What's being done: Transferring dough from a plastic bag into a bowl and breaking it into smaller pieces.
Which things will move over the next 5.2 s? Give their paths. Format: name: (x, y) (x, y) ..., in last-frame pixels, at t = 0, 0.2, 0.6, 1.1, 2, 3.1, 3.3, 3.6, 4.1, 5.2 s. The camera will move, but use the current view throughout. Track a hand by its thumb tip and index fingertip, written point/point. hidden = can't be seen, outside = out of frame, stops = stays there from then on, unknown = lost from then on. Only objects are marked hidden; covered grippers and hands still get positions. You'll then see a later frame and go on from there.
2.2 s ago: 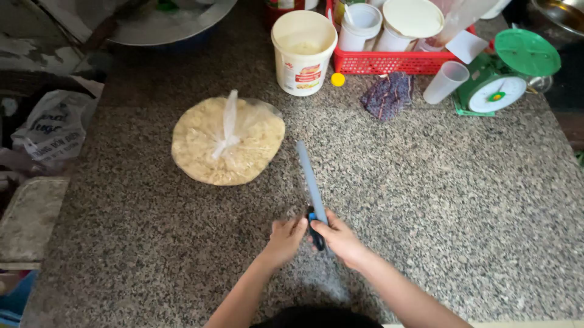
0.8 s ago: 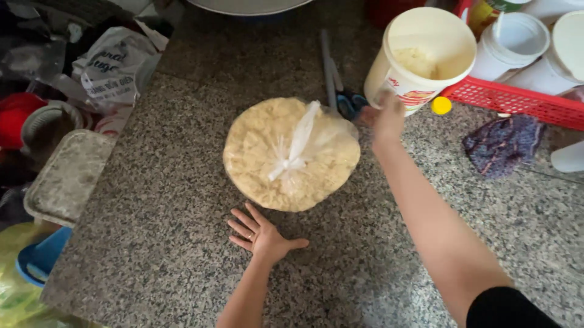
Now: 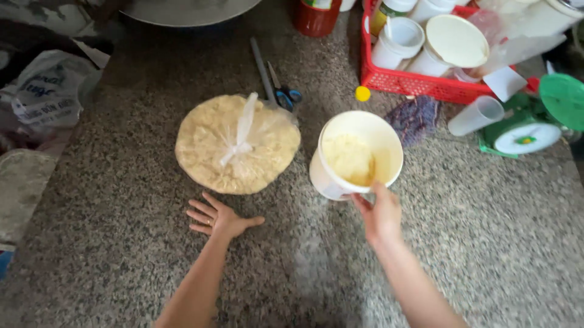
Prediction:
white plastic tub: (357, 155) (343, 159) (343, 159) (344, 168) (343, 199) stops
clear plastic bag of dough: (237, 144) (237, 144) (221, 131) (229, 156) (230, 223) (235, 220) (238, 219) (243, 220) (239, 218) (246, 210)
left hand: (263, 221)/(202, 195) (233, 183)/(194, 166) (223, 147)/(217, 139) (241, 180)/(235, 175) (250, 247)/(249, 217) (224, 212)/(223, 201) (218, 216)/(225, 208) (220, 233)/(224, 227) (159, 239)/(145, 246) (140, 259)/(144, 256)
right hand: (377, 182)/(372, 176) (371, 228)/(367, 225) (341, 204)/(342, 193) (335, 203)/(339, 194) (266, 227)/(273, 220) (266, 206)/(263, 204) (256, 250)/(248, 246) (257, 213)/(256, 184) (282, 196)/(274, 183) (330, 124)/(314, 117)

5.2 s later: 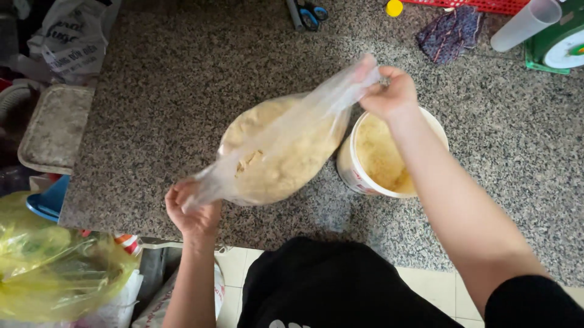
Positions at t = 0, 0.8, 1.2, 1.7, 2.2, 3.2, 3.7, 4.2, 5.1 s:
white plastic tub: (391, 151) (391, 151) (391, 151) (386, 146) (381, 167) (390, 167) stops
clear plastic bag of dough: (281, 149) (276, 151) (278, 150) (278, 153) (273, 148) (365, 147) stops
left hand: (174, 186)/(178, 184) (243, 164)/(239, 161) (229, 157)/(212, 135) (227, 158)/(221, 149) (251, 162)/(249, 156) (400, 136)/(403, 137) (401, 144)/(404, 140) (401, 152)/(400, 144) (399, 149)/(399, 144)
right hand: (383, 65)/(365, 56) (329, 135)/(332, 131) (370, 130)/(381, 116) (400, 142)/(436, 118) (388, 163)/(425, 132) (422, 162)/(431, 148) (426, 158)/(432, 145) (417, 152)/(421, 150) (427, 150)/(428, 151)

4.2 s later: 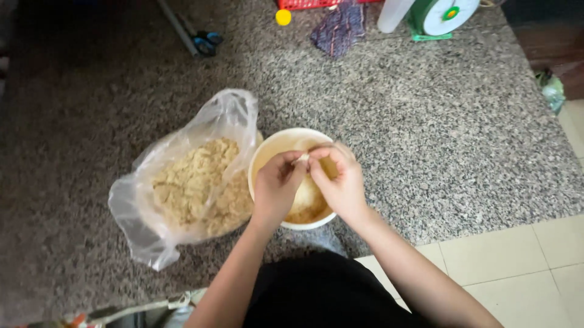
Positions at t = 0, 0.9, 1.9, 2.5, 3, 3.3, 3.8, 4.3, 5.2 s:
small piece of dough: (304, 159) (302, 160) (303, 163) (303, 161) (302, 163) (302, 165) (303, 165) (303, 162) (293, 167)
left hand: (303, 164)/(302, 156) (299, 163)/(300, 157) (304, 168)/(301, 162) (301, 168)/(299, 165) (304, 169)/(299, 166) (304, 170)/(300, 166) (300, 169)/(297, 165) (297, 167)/(294, 165) (292, 172)/(298, 158)
right hand: (312, 162)/(315, 160) (321, 158)/(322, 158) (314, 161)/(314, 160) (312, 164)/(312, 164) (309, 167)/(311, 166) (310, 167)/(313, 167) (313, 163)/(315, 165) (323, 158)/(324, 156) (313, 166)/(311, 160)

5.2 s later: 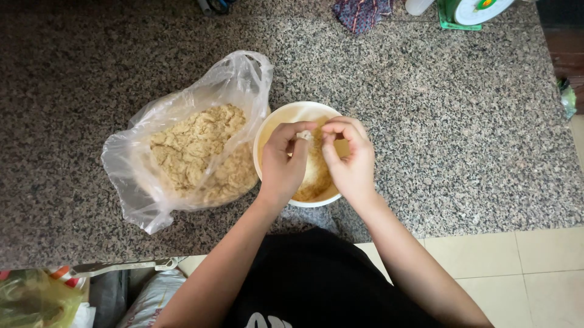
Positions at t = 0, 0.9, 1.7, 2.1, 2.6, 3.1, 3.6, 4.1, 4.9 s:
left hand: (303, 141)/(311, 127) (307, 137)/(301, 115) (311, 139)/(303, 117) (311, 141)/(304, 116) (313, 140)/(304, 118) (309, 139)/(301, 118) stops

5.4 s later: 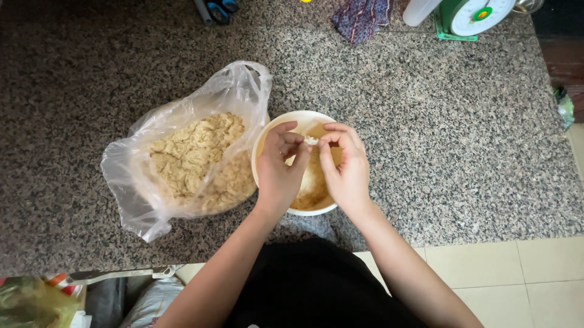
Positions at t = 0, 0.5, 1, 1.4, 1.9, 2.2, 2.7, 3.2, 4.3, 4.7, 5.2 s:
small piece of dough: (311, 141) (310, 139) (299, 139) (309, 141) (312, 143) (306, 141) (311, 143) (308, 141) (307, 138) (314, 140) (312, 144)
right hand: (322, 145)/(324, 143) (335, 139)/(336, 140) (335, 139)/(340, 132) (323, 141)/(320, 143) (323, 144)/(327, 143) (339, 139)/(339, 138) (318, 147)/(321, 146) (337, 141)/(339, 143) (324, 144)/(330, 135) (319, 148)/(323, 143) (322, 150)/(324, 146)

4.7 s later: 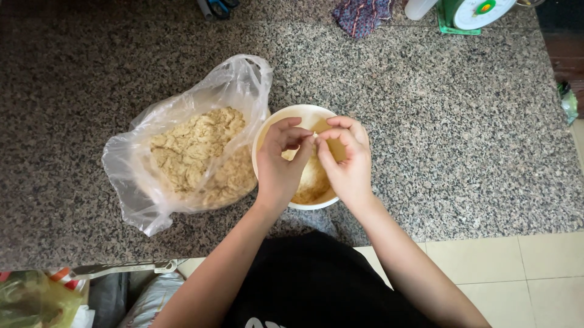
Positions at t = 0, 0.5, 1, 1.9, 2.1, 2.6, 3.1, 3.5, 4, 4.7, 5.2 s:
left hand: (311, 141)/(299, 123) (310, 144)/(298, 125) (307, 142)/(295, 126) (310, 143)/(299, 126) (310, 146)/(312, 131) (308, 139)/(309, 133) (310, 142)/(311, 135) (316, 143)/(314, 138) (312, 142)/(311, 139) stops
right hand: (320, 144)/(324, 138) (322, 146)/(325, 141) (327, 144)/(332, 134) (322, 146)/(326, 140) (325, 141)/(329, 139) (330, 135)/(333, 136) (334, 132)/(335, 134) (325, 140)/(328, 137) (320, 143)/(324, 136) (324, 143)/(326, 139) (328, 139)/(331, 136)

